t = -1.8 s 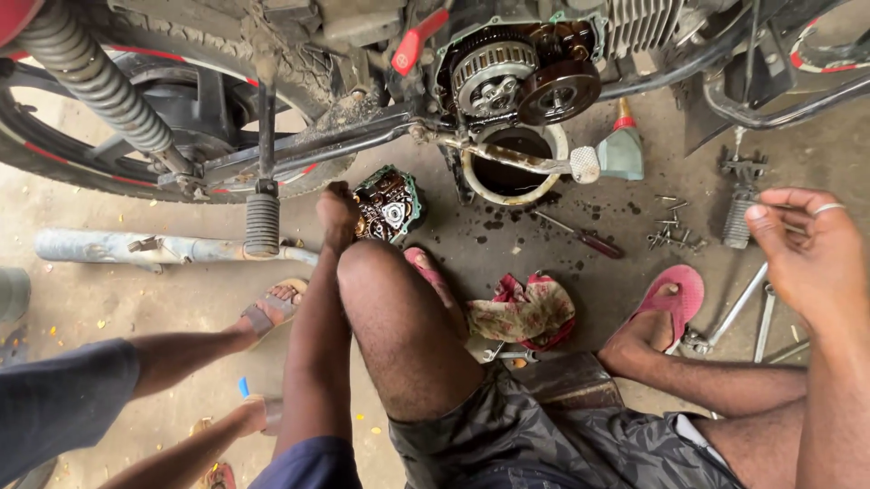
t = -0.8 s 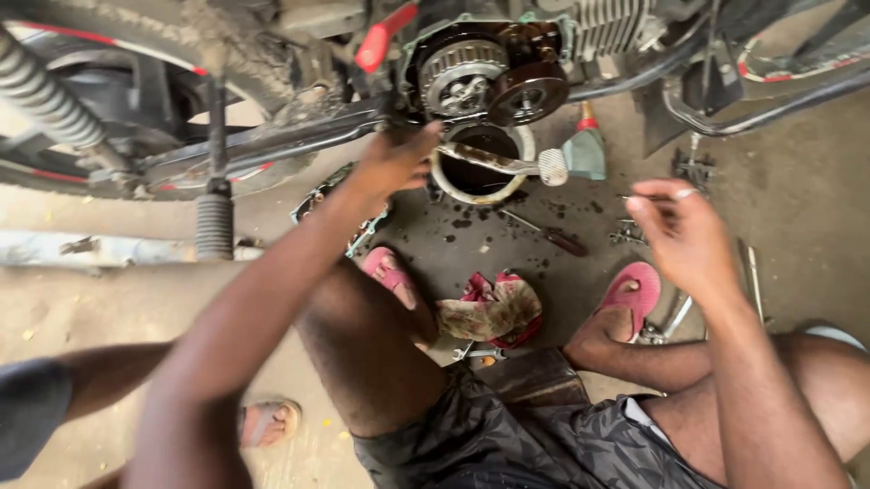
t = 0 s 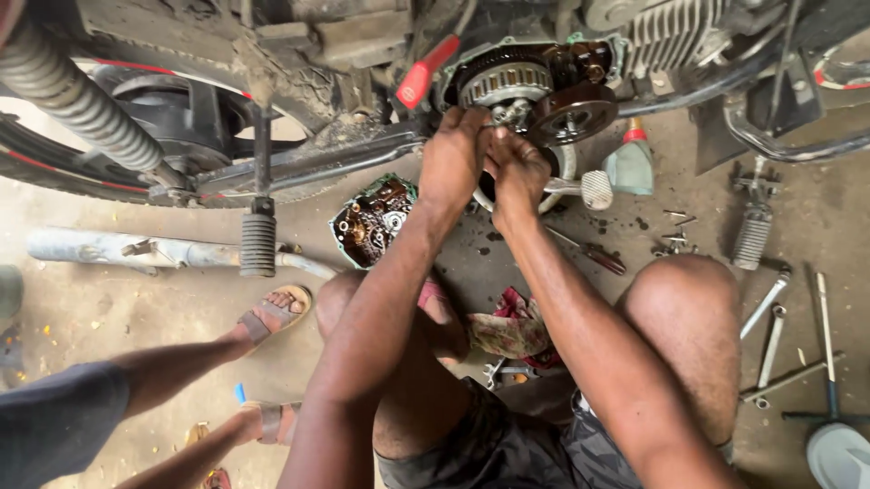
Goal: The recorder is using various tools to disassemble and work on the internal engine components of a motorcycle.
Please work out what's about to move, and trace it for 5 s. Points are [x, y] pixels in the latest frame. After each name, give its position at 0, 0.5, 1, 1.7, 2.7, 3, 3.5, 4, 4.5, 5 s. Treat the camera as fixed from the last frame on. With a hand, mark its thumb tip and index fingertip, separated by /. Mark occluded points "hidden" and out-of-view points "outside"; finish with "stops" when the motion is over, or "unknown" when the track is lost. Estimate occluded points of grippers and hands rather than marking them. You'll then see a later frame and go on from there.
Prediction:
silver clutch lifter plate with bearing: [511, 115] [507, 105] [508, 111] [503, 152] [504, 162] [510, 157] [532, 182] [571, 184] [579, 189] [580, 188]
left hand: [488, 128]/[484, 114] [494, 136]/[482, 116] [488, 145]/[489, 129] [498, 111]/[479, 120] [481, 106]/[485, 103] [482, 106]/[486, 105] [483, 113]/[492, 115] [499, 118]/[507, 113] [521, 101]/[506, 108] [503, 132]/[495, 112]
right hand: [501, 129]/[492, 133] [497, 136]/[493, 137] [503, 113]/[500, 130] [515, 136]/[510, 129] [507, 149]/[514, 144] [512, 140]/[511, 127] [536, 157]/[540, 145] [572, 149]/[577, 139] [583, 154]/[589, 146] [585, 151]/[590, 142]

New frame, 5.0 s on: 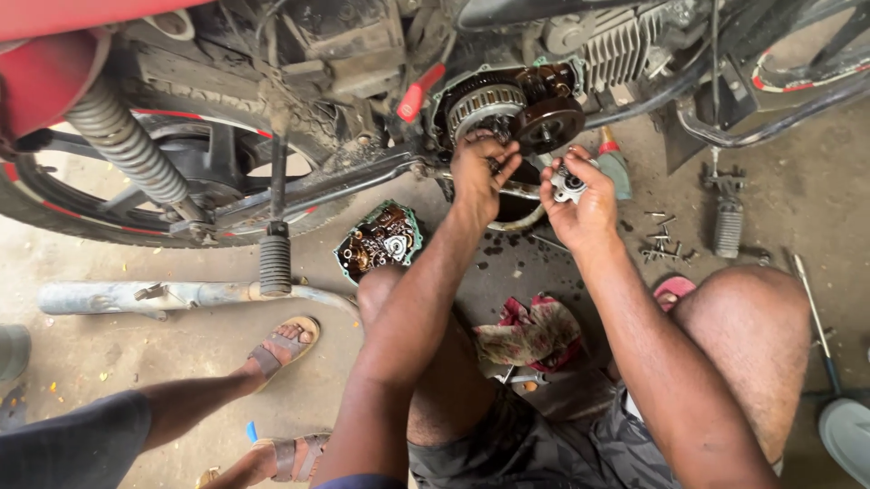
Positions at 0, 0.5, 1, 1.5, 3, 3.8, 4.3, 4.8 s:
silver clutch lifter plate with bearing: [568, 183] [543, 192] [445, 264] hidden [363, 252] stops
bunch of dark oily clutch springs: [495, 163] [490, 183] hidden hidden hidden hidden hidden hidden
left hand: [498, 149]/[490, 134] [488, 154]/[491, 157] [445, 241]/[440, 245] [423, 177]/[426, 186] [533, 114]/[541, 120] [532, 96]/[559, 91] [547, 87]/[542, 96] [572, 91]/[505, 119]
right hand: [570, 160]/[574, 153] [550, 169]/[536, 160] [446, 235]/[432, 235] [437, 221]/[436, 219] [550, 97]/[569, 99] [551, 87]/[553, 100] [576, 101]/[564, 106] [569, 112]/[524, 131]

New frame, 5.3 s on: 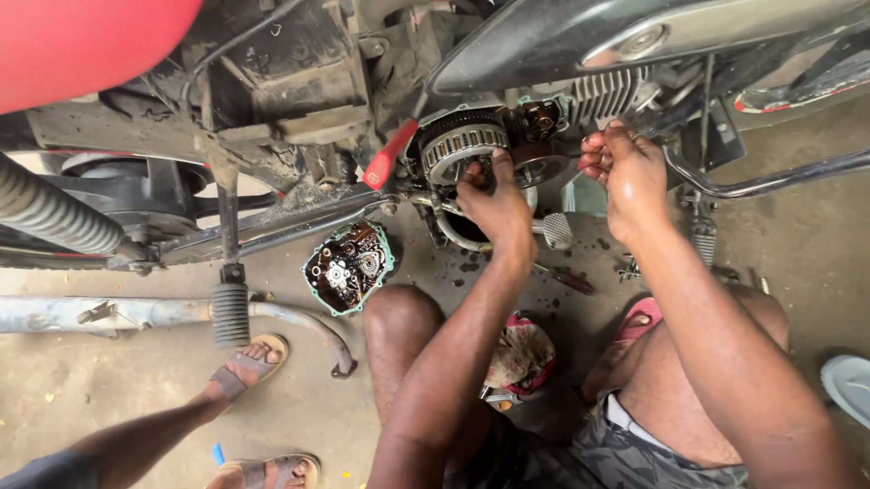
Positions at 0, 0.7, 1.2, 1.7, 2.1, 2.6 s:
left hand: [500, 153]/[480, 170] [532, 144]/[541, 152] [552, 138]/[497, 175] [501, 157]/[494, 165] [489, 183]/[488, 191] [418, 271]/[391, 274]
right hand: [611, 126]/[595, 139] [558, 122]/[557, 149] [572, 115]/[559, 131] [596, 147]/[589, 147] [601, 167]/[594, 165] [621, 200]/[623, 195]

